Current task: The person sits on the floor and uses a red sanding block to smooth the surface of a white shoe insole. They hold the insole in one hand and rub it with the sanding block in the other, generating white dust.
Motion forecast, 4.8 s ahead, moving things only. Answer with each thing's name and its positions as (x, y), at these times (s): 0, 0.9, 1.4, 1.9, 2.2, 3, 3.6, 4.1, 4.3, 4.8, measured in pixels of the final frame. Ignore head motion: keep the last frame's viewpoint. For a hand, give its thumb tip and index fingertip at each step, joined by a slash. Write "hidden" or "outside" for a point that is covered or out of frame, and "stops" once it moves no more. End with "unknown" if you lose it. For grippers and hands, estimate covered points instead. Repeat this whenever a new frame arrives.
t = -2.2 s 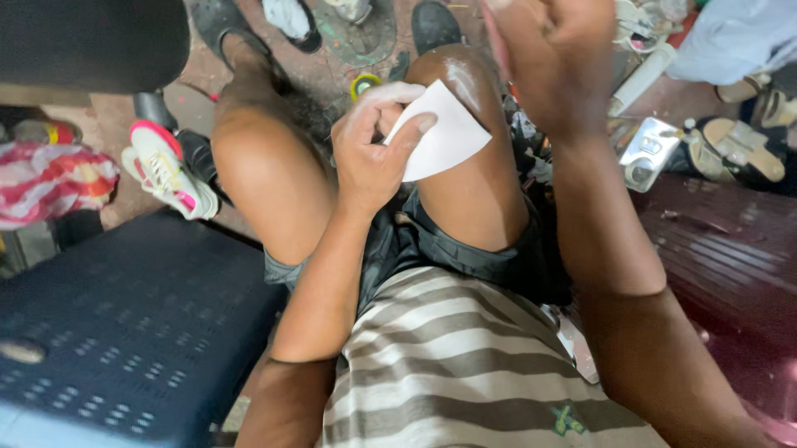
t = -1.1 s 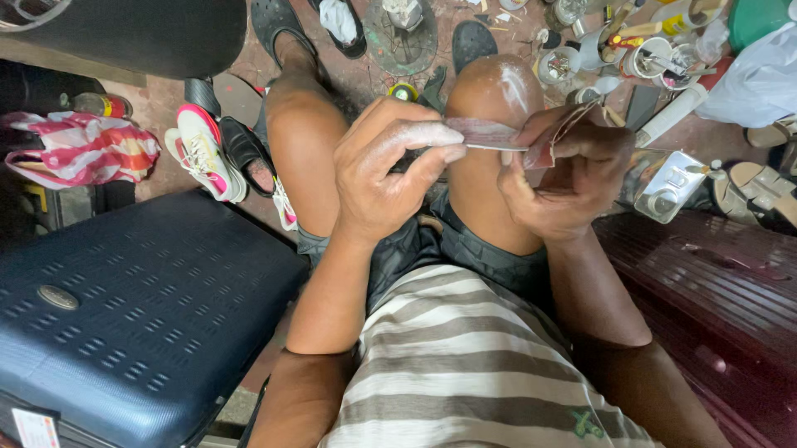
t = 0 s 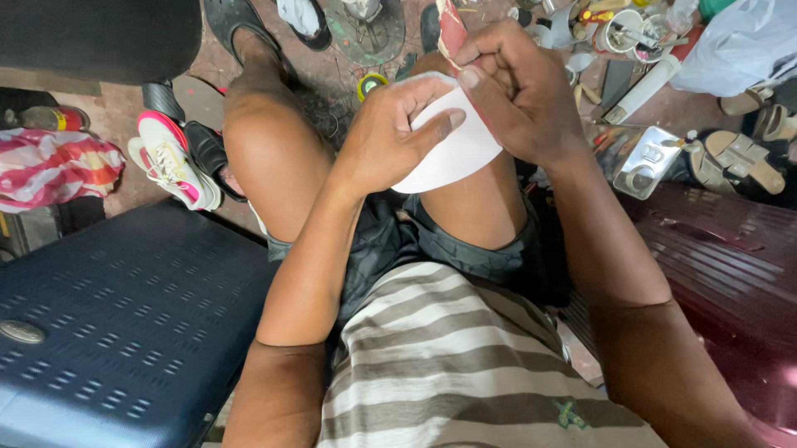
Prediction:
red sanding block: (453, 35) (470, 53) (442, 43) (489, 67) (430, 42) (448, 52) (430, 32) (462, 46) (429, 39) (454, 51)
white insole piece: (451, 147) (445, 148) (444, 146) (440, 133) (438, 145) (441, 145) (447, 149) (450, 144) (440, 142) (427, 134)
left hand: (460, 118)/(464, 100) (452, 121)/(458, 99) (451, 118)/(457, 105) (439, 113)/(447, 98) (442, 114)/(452, 98) (448, 117)/(458, 102) (449, 118)/(455, 99) (449, 118)/(456, 94) (443, 113)/(446, 101) (418, 99)/(429, 82)
right hand: (473, 82)/(475, 71) (478, 24)/(470, 20) (456, 87)/(462, 72) (504, 114)/(504, 95) (454, 84)/(455, 66) (456, 90)/(456, 72) (448, 78)/(452, 58) (453, 14)/outside (456, 87)/(454, 65) (455, 95)/(459, 61)

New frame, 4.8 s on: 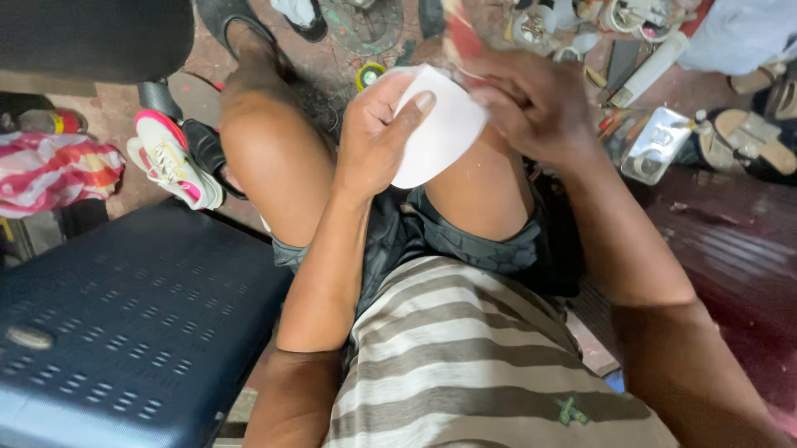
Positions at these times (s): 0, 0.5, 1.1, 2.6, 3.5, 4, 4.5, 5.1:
red sanding block: (466, 44) (574, 72) (535, 70) (501, 71) (468, 90) (454, 63) (463, 64) (484, 81)
white insole piece: (438, 129) (469, 127) (456, 136) (456, 142) (451, 152) (451, 145) (453, 143) (444, 127)
left hand: (429, 94)/(440, 76) (438, 140)/(444, 129) (442, 98)/(457, 102) (469, 109)/(444, 20) (468, 122)/(439, 27) (451, 125)/(450, 62) (457, 113)/(470, 83) (439, 100)/(454, 68)
right hand: (466, 89)/(471, 54) (519, 127)/(533, 107) (491, 125)/(498, 118) (516, 85)/(509, 64) (482, 97)/(481, 81) (475, 80)/(480, 66) (483, 81)/(487, 66) (505, 101)/(508, 88)

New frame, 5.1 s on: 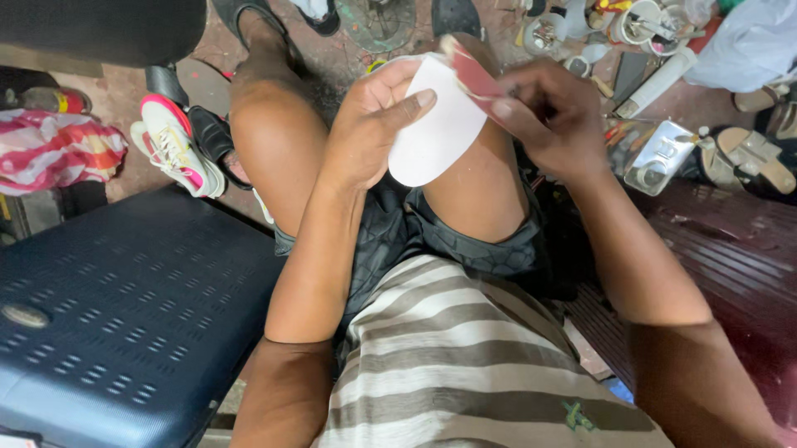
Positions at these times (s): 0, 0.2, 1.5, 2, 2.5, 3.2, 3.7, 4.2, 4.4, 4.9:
red sanding block: (476, 78) (520, 57) (487, 72) (570, 53) (490, 58) (461, 94) (444, 97) (539, 43) (576, 78) (520, 105)
white insole piece: (436, 124) (441, 121) (431, 137) (387, 112) (410, 124) (431, 144) (428, 144) (368, 117) (362, 123) (323, 106)
left hand: (431, 98)/(445, 65) (432, 91)/(445, 72) (444, 125)/(420, 39) (393, 114)/(386, 100) (414, 122)/(413, 111) (446, 130)/(441, 79) (444, 124)/(423, 41) (353, 69)/(361, 59) (319, 53)/(343, 75) (304, 38)/(317, 76)
right hand: (497, 99)/(500, 86) (544, 86)/(536, 80) (514, 85)/(516, 73) (576, 81)/(572, 75) (453, 105)/(487, 79) (491, 107)/(483, 102) (461, 98)/(465, 96) (556, 66)/(550, 71) (587, 82)/(580, 67) (502, 112)/(503, 115)

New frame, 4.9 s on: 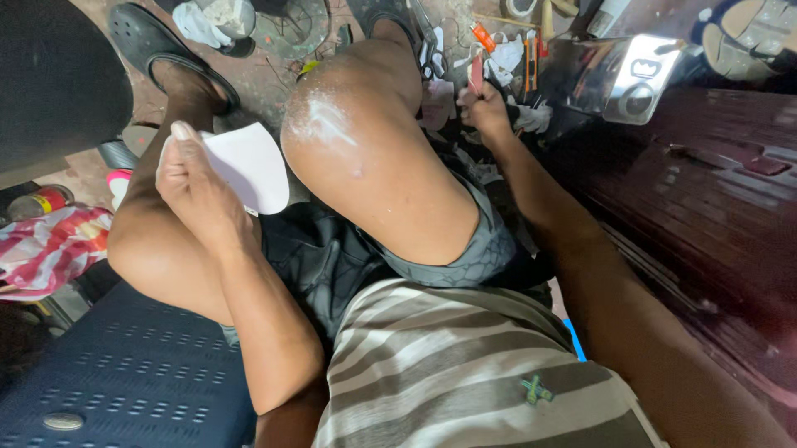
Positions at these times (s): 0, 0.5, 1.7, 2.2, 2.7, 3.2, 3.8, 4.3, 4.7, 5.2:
red sanding block: (477, 75) hidden outside (445, 78) (419, 73) (363, 80) outside (345, 72) (362, 78) (359, 71)
white insole piece: (247, 167) (333, 150) (333, 150) hidden hidden hidden hidden hidden hidden hidden
white insole piece with pink markings: hidden hidden (459, 11) (377, 170) (349, 153) (365, 160) (368, 156) (354, 159) stops
left hand: (179, 130)/(211, 161) (251, 86)/(260, 89) (259, 67)/(258, 23) (374, 178)/(366, 121) (352, 140)/(352, 114) (372, 147)/(378, 106) (376, 146)/(377, 119) (368, 149)/(372, 105) (368, 150)/(368, 118) (364, 147)/(361, 115)
right hand: (459, 88)/(461, 91) (444, 82)/(451, 81) (528, 37)/(536, 27) (426, 133)/(459, 119) (434, 113)/(438, 87) (388, 103)/(392, 96) (369, 43)/(379, 30) (379, 106)/(375, 75) (382, 108)/(385, 76) (381, 96)/(391, 86)

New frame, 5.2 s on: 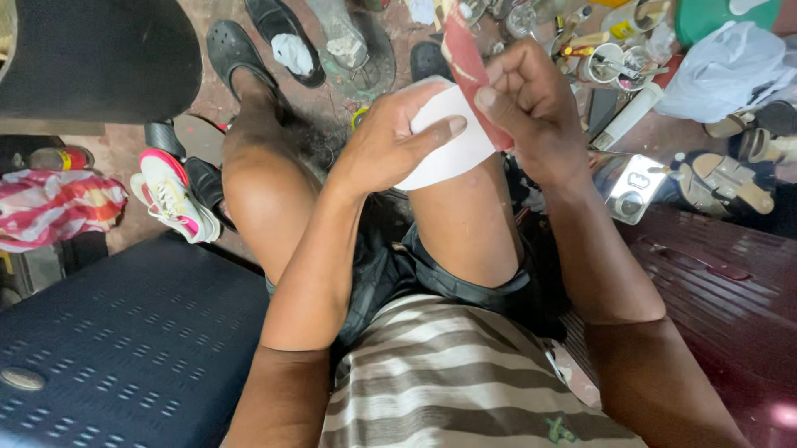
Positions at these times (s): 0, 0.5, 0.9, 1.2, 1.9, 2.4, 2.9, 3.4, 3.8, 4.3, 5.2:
red sanding block: (471, 72) (454, 64) (457, 50) (441, 64) (463, 101) (431, 62) (457, 19) (450, 93) (438, 80) (436, 68) (542, 92)
left hand: (462, 127)/(463, 105) (470, 125)/(474, 104) (465, 123)/(464, 101) (460, 127)/(464, 102) (455, 129)/(465, 98) (453, 137)/(460, 118) (462, 134)/(466, 116) (453, 131)/(467, 106) (450, 129)/(466, 104) (458, 135)/(464, 117) (449, 125)/(445, 113)
right hand: (484, 94)/(490, 91) (475, 94)/(488, 92) (482, 76)/(494, 81) (468, 86)/(476, 84) (477, 115)/(491, 118) (461, 85)/(472, 93) (467, 10)/(475, 17) (473, 112)/(463, 81) (459, 106)/(447, 82) (468, 74)/(450, 54) (549, 128)/(557, 83)

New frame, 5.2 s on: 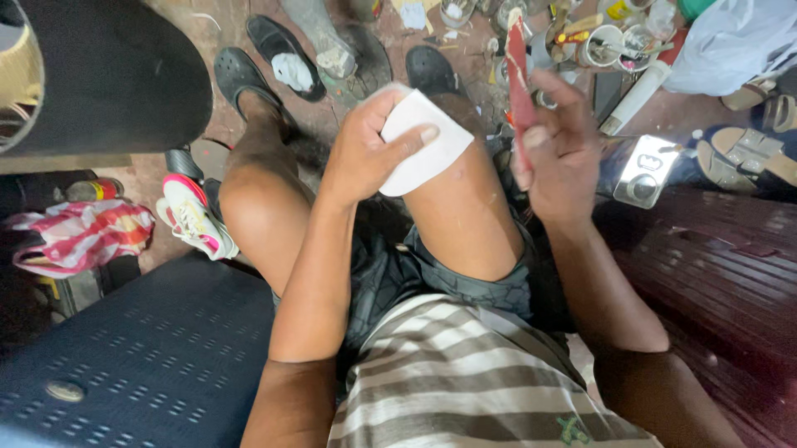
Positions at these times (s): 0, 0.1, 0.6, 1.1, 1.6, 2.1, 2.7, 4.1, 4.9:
red sanding block: (521, 93) (505, 100) (452, 89) (414, 73) (460, 100) (451, 112) (404, 81) (438, 97) (439, 48)
white insole piece with pink markings: (423, 142) (425, 149) (430, 156) (421, 154) (418, 154) (421, 155) (425, 159) (422, 158) (429, 156)
left hand: (431, 134)/(426, 122) (435, 138)/(428, 125) (441, 136)/(441, 112) (431, 132)/(418, 66) (431, 134)/(418, 66) (436, 135)/(436, 73) (440, 139)/(446, 118) (441, 134)/(451, 102) (443, 138)/(439, 120)
right hand: (530, 128)/(536, 83) (512, 131)/(520, 83) (465, 117)/(465, 83) (451, 107)/(441, 84) (493, 123)/(481, 98) (474, 126)/(464, 100) (449, 101)/(436, 89) (456, 127)/(439, 72) (461, 24)/(446, 27)

